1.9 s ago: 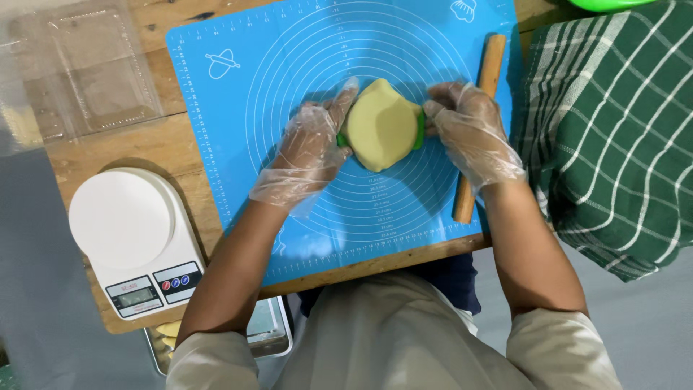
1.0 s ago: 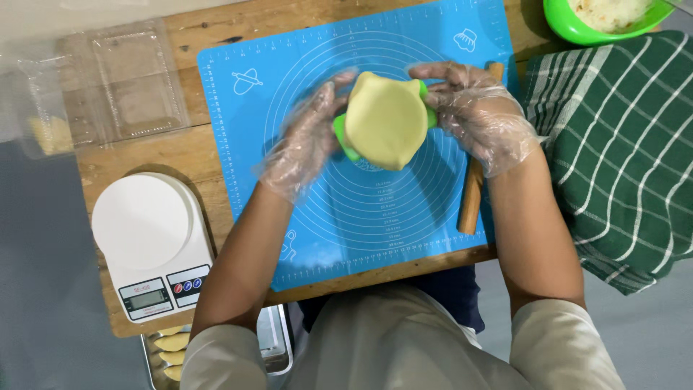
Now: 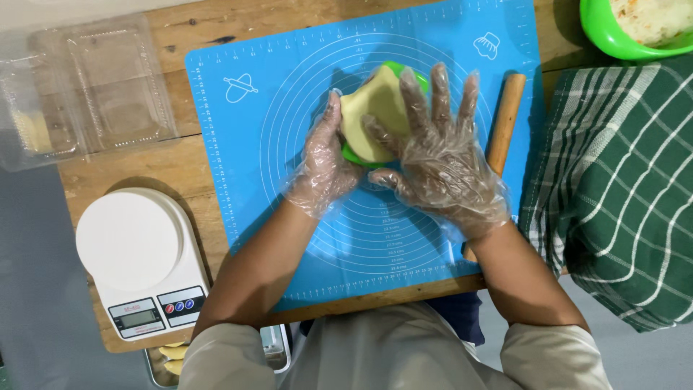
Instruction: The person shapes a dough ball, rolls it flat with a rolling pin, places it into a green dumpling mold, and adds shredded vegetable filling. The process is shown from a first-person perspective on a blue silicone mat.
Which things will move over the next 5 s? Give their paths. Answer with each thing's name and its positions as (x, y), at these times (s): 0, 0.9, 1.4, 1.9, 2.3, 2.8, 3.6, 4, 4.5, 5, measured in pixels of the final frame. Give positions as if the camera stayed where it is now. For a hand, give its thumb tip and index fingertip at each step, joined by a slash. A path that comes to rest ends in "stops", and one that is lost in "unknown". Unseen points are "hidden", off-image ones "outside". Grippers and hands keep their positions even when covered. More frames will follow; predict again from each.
green dumpling mold: (383, 115) (376, 112) (373, 103) (372, 108) (380, 111) (380, 113) (373, 107) (370, 107) (369, 109) (376, 110)
flat round dough sheet: (379, 114) (374, 112) (370, 103) (370, 108) (376, 111) (378, 113) (372, 107) (369, 106) (367, 109) (373, 110)
left hand: (325, 92)/(375, 87) (326, 92)/(372, 85) (318, 92)/(359, 81) (322, 98)/(359, 85) (330, 98)/(369, 90) (332, 99)/(365, 88) (324, 97)/(361, 88) (322, 95)/(363, 85) (326, 94)/(366, 85) (332, 94)/(373, 88)
right hand: (368, 182)/(366, 117) (365, 188)/(361, 123) (392, 167)/(389, 104) (370, 184)/(363, 122) (370, 175)/(361, 110) (375, 160)/(376, 94) (376, 156)/(383, 98) (368, 166)/(377, 113) (363, 170)/(366, 111) (358, 174)/(353, 111)

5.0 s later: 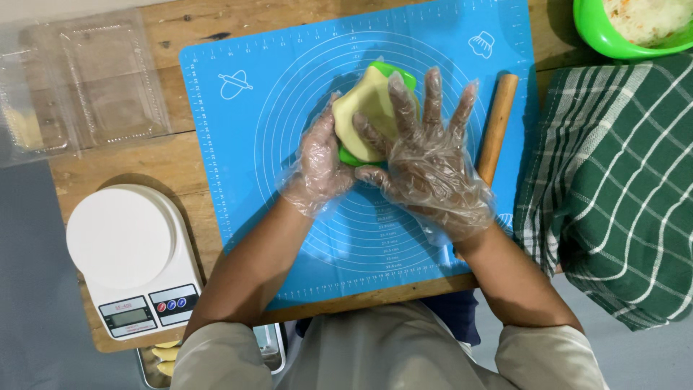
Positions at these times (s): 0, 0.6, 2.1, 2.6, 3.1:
green dumpling mold: (375, 114) (372, 105) (373, 41) (316, 9) outside
flat round dough sheet: (371, 114) (371, 104) (373, 38) (316, 4) outside
left hand: (330, 98)/(371, 91) (324, 91)/(367, 82) (316, 20)/outside outside outside
right hand: (357, 179)/(352, 115) (395, 151)/(398, 104) unknown

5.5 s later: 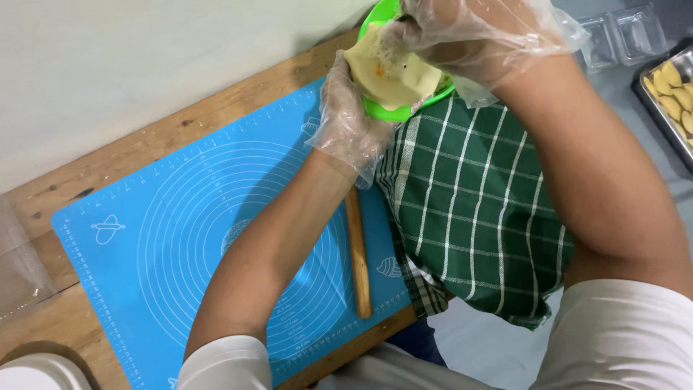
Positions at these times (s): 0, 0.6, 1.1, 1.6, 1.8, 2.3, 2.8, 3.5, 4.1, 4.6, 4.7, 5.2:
green dumpling mold: (390, 74) (389, 75) (367, 73) (346, 85) (341, 86) (332, 96) (326, 102) (328, 106) (329, 101) (342, 58) stops
flat round dough sheet: (391, 68) (389, 70) (368, 69) (347, 82) (340, 83) (329, 94) (326, 100) (328, 103) (327, 98) (341, 54) stops
metal spoon: (403, 27) (404, 17) (407, 37) (409, 52) (455, 64) (455, 64) (455, 64) (455, 64) (455, 64) hidden hidden hidden
portion of shredded vegetable filling: (388, 60) (387, 69) (361, 67) (340, 77) (335, 79) (322, 91) (326, 99) (327, 103) (324, 97) (341, 54) stops
left hand: (340, 53)/(387, 38) (337, 53)/(390, 38) (315, 60)/(363, 44) (295, 72)/(338, 51) (290, 76)/(334, 57) (283, 84)/(326, 66) (278, 94)/(320, 73) (280, 100)/(322, 77) (281, 89)/(323, 66) (292, 46)/(334, 23) stops
right hand: (388, 30)/(407, 12) (402, 17)/(427, 15) unknown

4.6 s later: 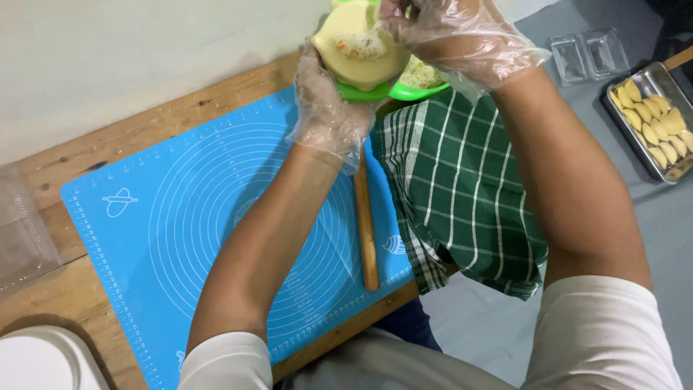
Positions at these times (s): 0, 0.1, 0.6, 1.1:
right hand: (390, 20)/(387, 13) (391, 30)/(387, 22) (391, 44)/(385, 27) (395, 45)/(385, 28)

